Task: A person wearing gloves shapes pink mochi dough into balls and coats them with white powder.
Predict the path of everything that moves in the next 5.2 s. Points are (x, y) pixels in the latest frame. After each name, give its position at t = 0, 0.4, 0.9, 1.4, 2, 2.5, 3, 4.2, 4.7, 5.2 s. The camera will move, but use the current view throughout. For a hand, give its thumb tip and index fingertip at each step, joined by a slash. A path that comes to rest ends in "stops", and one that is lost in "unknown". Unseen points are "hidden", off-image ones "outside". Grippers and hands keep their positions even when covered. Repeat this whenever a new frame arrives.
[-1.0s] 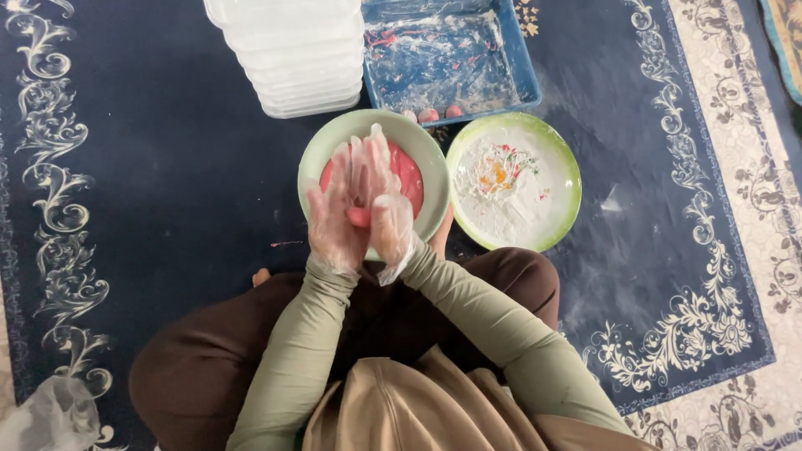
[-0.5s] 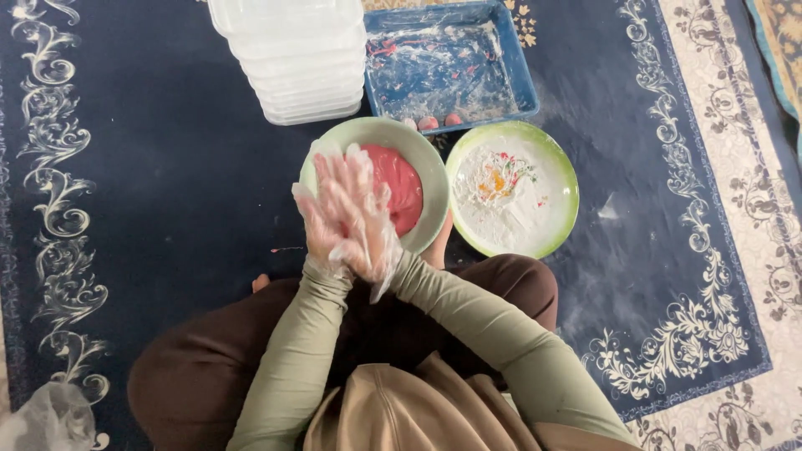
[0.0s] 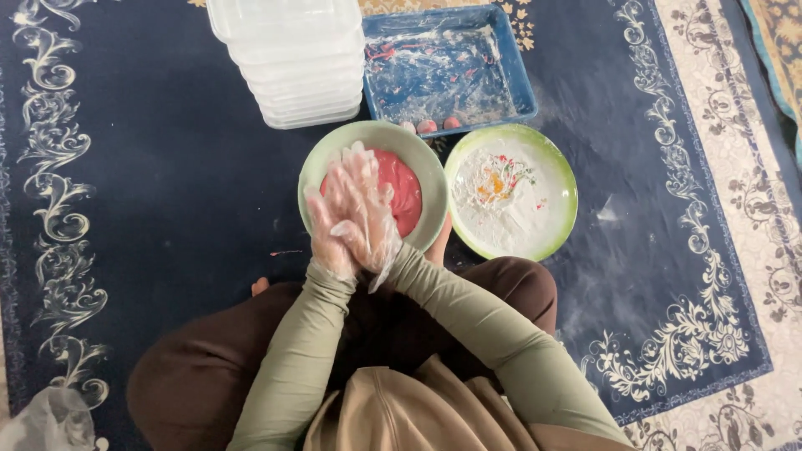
left hand: (307, 195)/(341, 156) (342, 214)/(366, 170) (324, 203)/(350, 169) (317, 200)/(340, 171) (366, 208)/(363, 168) (334, 201)/(352, 163) (334, 201)/(333, 167) (315, 214)/(342, 167) (305, 196)/(316, 152) (314, 215)/(322, 165)
right hand: (332, 234)/(338, 168) (375, 198)/(372, 141) (407, 216)/(354, 180) (429, 209)/(394, 160) (378, 198)/(386, 136) (417, 219)/(377, 163) (361, 223)/(351, 180) (389, 196)/(372, 150) (412, 211)/(366, 174) (435, 200)/(373, 170)

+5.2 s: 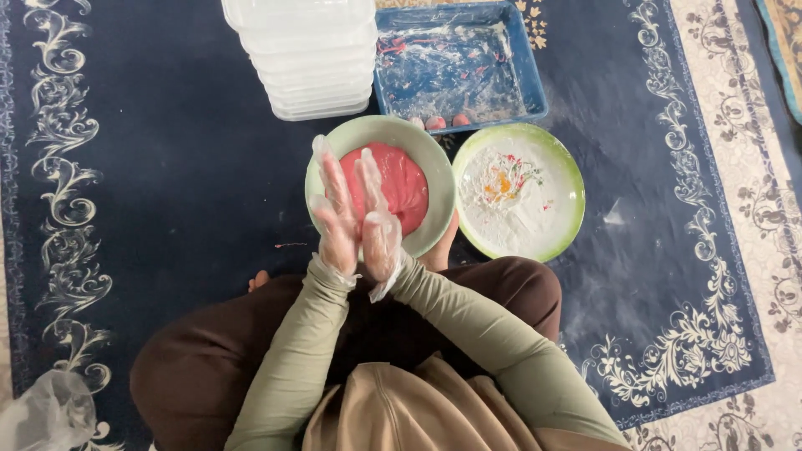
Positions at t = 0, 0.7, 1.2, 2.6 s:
left hand: (322, 206)/(333, 156) (333, 199)/(378, 152) (326, 198)/(348, 156) (321, 189)/(343, 160)
right hand: (445, 196)/(382, 163) (356, 216)/(367, 182) (391, 217)/(363, 163) (383, 211)/(362, 155)

